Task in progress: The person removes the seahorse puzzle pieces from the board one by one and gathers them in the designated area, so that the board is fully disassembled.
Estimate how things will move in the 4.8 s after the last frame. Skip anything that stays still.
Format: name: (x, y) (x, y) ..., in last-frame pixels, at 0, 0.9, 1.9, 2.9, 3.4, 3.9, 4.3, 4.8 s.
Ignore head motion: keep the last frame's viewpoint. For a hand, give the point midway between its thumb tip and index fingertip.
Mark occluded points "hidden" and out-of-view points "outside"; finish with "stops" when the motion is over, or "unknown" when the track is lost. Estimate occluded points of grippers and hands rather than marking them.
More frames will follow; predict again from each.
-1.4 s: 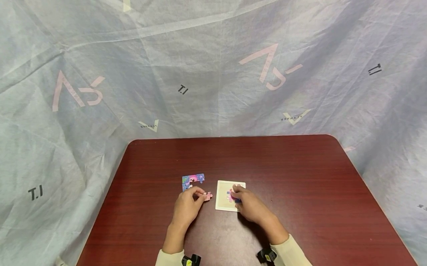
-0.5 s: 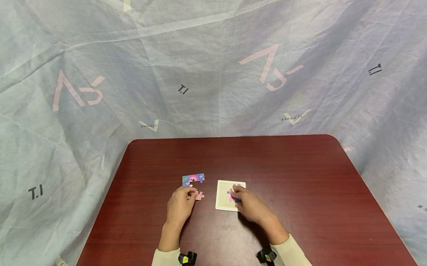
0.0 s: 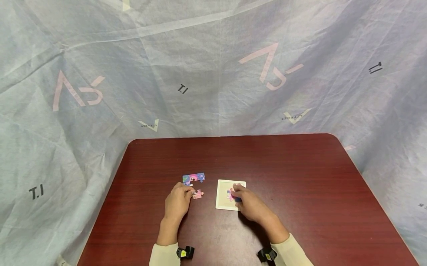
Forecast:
left hand: (196, 192) (194, 190) (192, 188) (201, 192) (211, 195) (222, 197) (226, 197) (230, 196)

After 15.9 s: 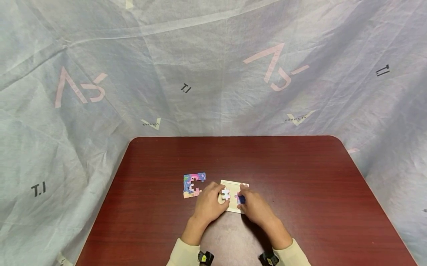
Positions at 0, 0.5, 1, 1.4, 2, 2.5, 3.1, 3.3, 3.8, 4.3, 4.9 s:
bright pink puzzle piece with multiple tabs: (225, 194) (223, 192) (217, 189) (212, 188) (205, 186) (199, 185) (195, 184) stops
left hand: (229, 194) (227, 192) (220, 190) (216, 189) (209, 187) (202, 185) (198, 184) stops

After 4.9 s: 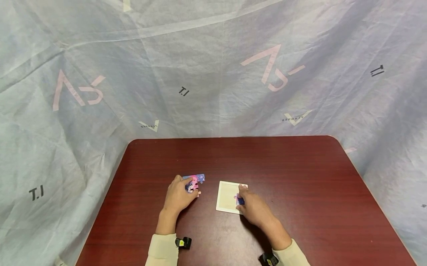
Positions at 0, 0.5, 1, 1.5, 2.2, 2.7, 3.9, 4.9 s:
left hand: (197, 185) (196, 185) (198, 185) (200, 186) (206, 187) (217, 191) (237, 197) (240, 199)

